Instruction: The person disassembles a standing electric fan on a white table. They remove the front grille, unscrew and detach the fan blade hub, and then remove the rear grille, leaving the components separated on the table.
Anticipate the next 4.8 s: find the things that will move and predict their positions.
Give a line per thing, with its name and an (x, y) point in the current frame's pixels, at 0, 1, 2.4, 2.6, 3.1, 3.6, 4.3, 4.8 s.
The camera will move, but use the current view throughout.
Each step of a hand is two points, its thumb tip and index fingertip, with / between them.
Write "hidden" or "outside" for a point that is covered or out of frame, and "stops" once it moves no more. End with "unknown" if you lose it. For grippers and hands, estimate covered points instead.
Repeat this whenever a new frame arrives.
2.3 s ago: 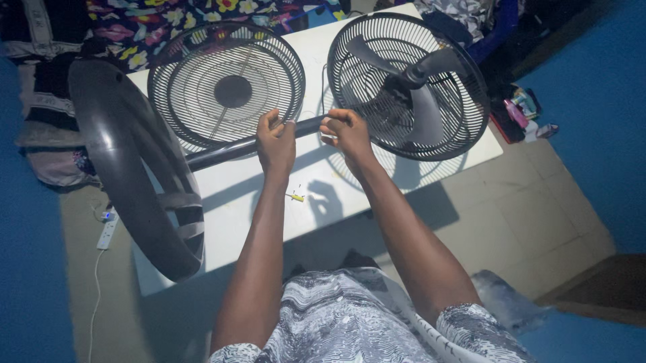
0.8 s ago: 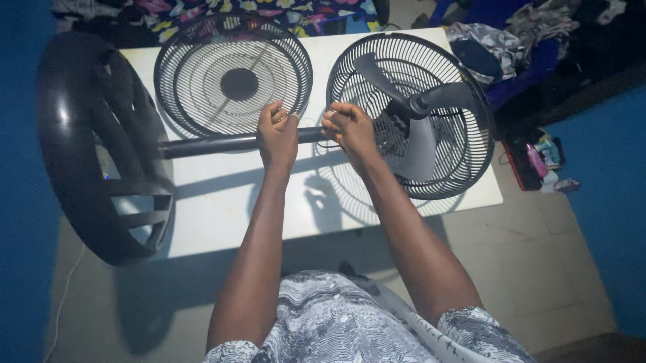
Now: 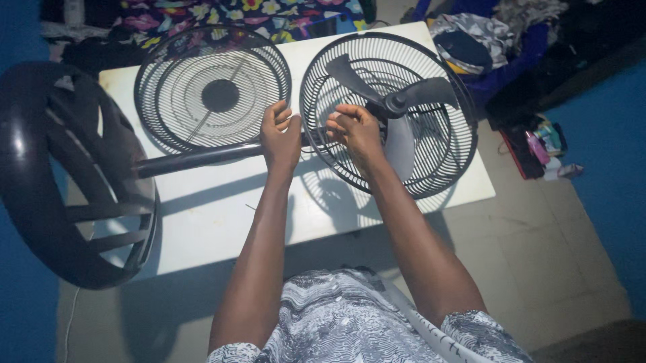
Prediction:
left hand: (296, 116)/(283, 101) (291, 121)/(277, 107) (277, 128)/(260, 113) (271, 129)/(255, 114) (276, 117)/(262, 100) (281, 114)/(269, 98) stops
right hand: (337, 116)/(339, 109) (334, 123)/(335, 117) (316, 123)/(315, 118) (310, 122)/(310, 116) (315, 118)/(317, 112) stops

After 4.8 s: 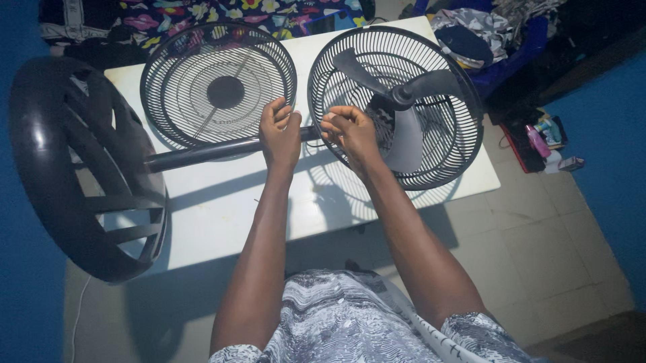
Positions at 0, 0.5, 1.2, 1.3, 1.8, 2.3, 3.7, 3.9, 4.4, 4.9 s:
left hand: (296, 113)/(281, 98) (296, 113)/(282, 98) (296, 120)/(281, 105) (297, 122)/(280, 108) (282, 143)/(265, 130) (259, 150)/(241, 136) (236, 148)/(220, 135) (236, 149)/(220, 136) (243, 144)/(227, 131) (271, 134)/(258, 118)
right hand: (332, 116)/(331, 111) (332, 117)/(331, 112) (333, 118)/(334, 113) (333, 120)/(333, 116) (324, 128)/(323, 123) (307, 135)/(307, 129) (289, 136)/(288, 130) (290, 137)/(289, 131) (296, 134)/(296, 130) (324, 131)/(324, 126)

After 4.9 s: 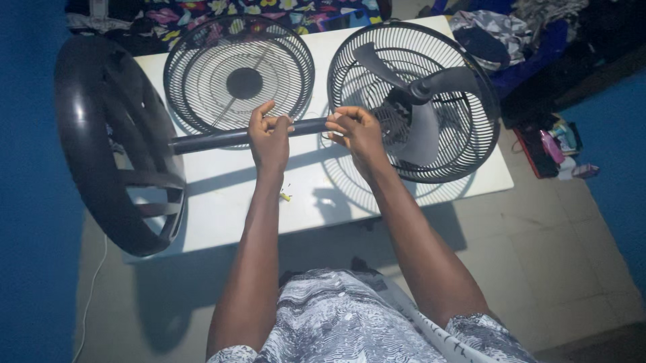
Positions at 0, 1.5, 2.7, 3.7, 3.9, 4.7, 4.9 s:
small yellow-handled screwdriver: (285, 197) (285, 197) (309, 176) (345, 157) (350, 149) (360, 128) (375, 119)
left hand: (285, 118)/(272, 102) (237, 128)/(223, 115) (319, 110)/(310, 85) (313, 119)/(304, 100) (313, 122)/(306, 104) (321, 120)/(318, 108) (329, 116)/(327, 104)
right hand: (337, 115)/(337, 111) (293, 120)/(293, 115) (314, 178)/(316, 172) (340, 158)/(341, 154) (343, 151)/(345, 147) (357, 126)/(357, 123) (368, 120)/(371, 114)

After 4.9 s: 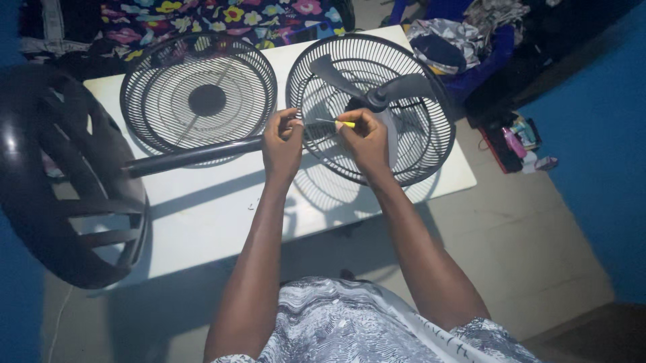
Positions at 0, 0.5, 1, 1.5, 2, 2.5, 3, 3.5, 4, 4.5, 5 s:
small yellow-handled screwdriver: (341, 123) (357, 114) (356, 115) (358, 116) (359, 116) (359, 116) (357, 115) (354, 115) (353, 116) (355, 115) (382, 120)
right hand: (338, 125)/(340, 120) (353, 116)/(351, 112) (350, 115)/(349, 111) (352, 117)/(350, 114) (353, 117)/(351, 114) (354, 116)/(352, 113) (351, 117)/(349, 113) (347, 116)/(347, 113) (346, 117)/(346, 112) (347, 112)/(346, 119) (375, 111)/(378, 131)

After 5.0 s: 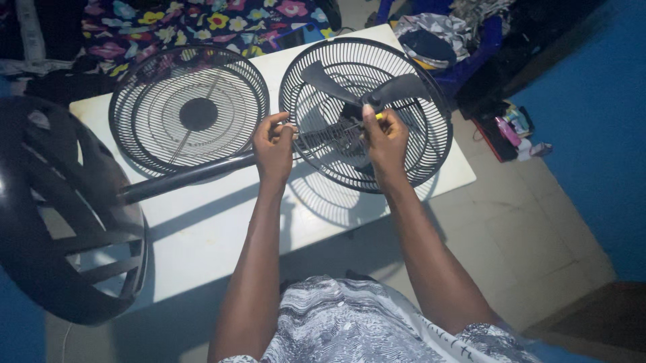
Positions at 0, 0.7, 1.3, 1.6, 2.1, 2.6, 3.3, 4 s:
small yellow-handled screwdriver: (374, 118) (400, 152) (405, 134) (404, 124) (393, 131) (360, 152) (356, 144) (356, 142)
dark three-blade fan propeller: (371, 102) (371, 102) (371, 102) (371, 102) (371, 102) (392, 111) (362, 109) (323, 97)
left hand: (289, 127)/(287, 115) (319, 134)/(320, 124) (321, 132)/(320, 121) (319, 135)/(316, 124) (299, 143)/(296, 133) (289, 141)/(285, 130) (282, 139)/(280, 129) (291, 158)/(289, 147)
right hand: (367, 109)/(372, 129) (399, 150)/(398, 147) (403, 132)/(401, 130) (403, 120)/(400, 119) (394, 134)/(385, 130) (361, 151)/(356, 150) (357, 144)/(351, 142) (356, 142)/(354, 136)

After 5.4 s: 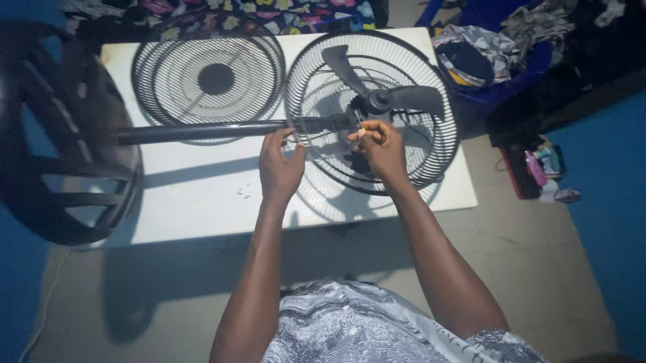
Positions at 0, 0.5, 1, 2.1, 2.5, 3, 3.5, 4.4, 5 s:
small yellow-handled screwdriver: (361, 130) (318, 132) (299, 177) (295, 181) stops
tiny metal screw: hidden hidden hidden hidden hidden (301, 155) (320, 130) (360, 127) (346, 118)
left hand: (301, 144)/(292, 129) (265, 132)/(259, 118) (272, 130)/(267, 113) (269, 132)/(265, 114) (273, 130)/(267, 113) (290, 129)/(287, 111) (314, 128)/(310, 111) (329, 135)/(325, 119) (319, 135)/(310, 116)
right hand: (361, 132)/(361, 128) (315, 136)/(318, 130) (299, 180)/(301, 175) (303, 185)/(307, 180) (305, 182)/(308, 175) (297, 161)/(304, 151) (322, 136)/(326, 128) (359, 132)/(364, 123) (343, 125)/(350, 117)

